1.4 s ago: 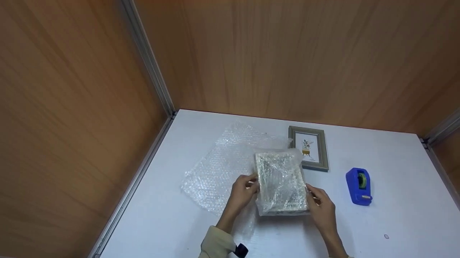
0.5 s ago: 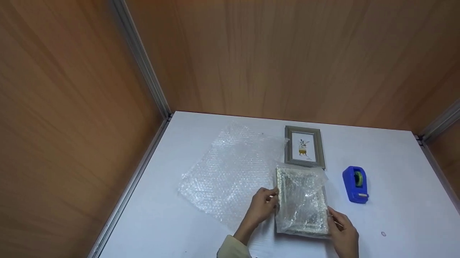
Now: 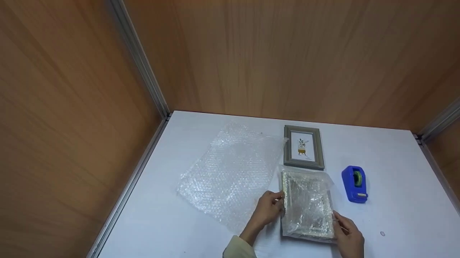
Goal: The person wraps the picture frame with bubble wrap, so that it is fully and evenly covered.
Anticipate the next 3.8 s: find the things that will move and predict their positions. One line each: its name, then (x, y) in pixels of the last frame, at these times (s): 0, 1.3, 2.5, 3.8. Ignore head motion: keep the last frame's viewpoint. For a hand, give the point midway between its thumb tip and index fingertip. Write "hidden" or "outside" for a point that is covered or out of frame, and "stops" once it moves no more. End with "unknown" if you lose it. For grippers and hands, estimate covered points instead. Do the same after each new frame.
left hand: (280, 196) (284, 201) (282, 198) (287, 162)
right hand: (331, 215) (335, 221) (339, 219) (325, 165)

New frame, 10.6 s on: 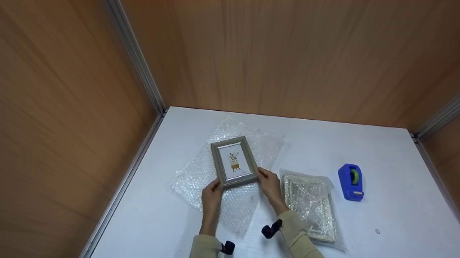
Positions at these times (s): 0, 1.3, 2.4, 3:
right hand: (254, 169) (254, 171) (270, 156) (262, 155)

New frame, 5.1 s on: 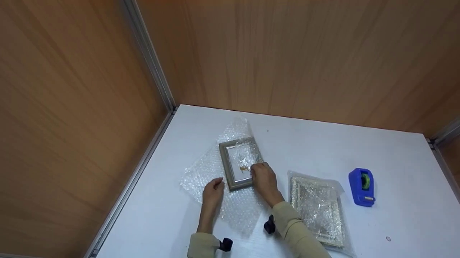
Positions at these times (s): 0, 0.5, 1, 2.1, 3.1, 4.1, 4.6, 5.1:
clear bubble wrap sheet: (232, 176) (232, 176) (233, 176) (241, 174) (244, 173) stops
left hand: (218, 180) (180, 183) (194, 179) (233, 164) (242, 167) (241, 172) (244, 175) (243, 176)
right hand: (249, 170) (249, 169) (249, 169) (249, 169) (250, 171) (254, 172) (258, 191) (258, 199)

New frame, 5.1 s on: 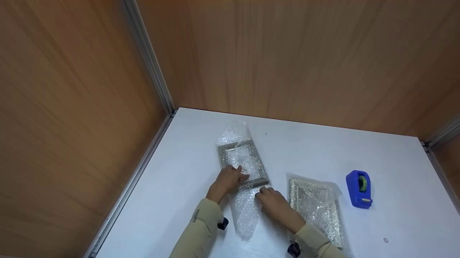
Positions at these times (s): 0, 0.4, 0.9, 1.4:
clear bubble wrap sheet: (244, 173) (244, 172) (242, 165) (240, 162)
right hand: (258, 201) (251, 199) (249, 185) (246, 174)

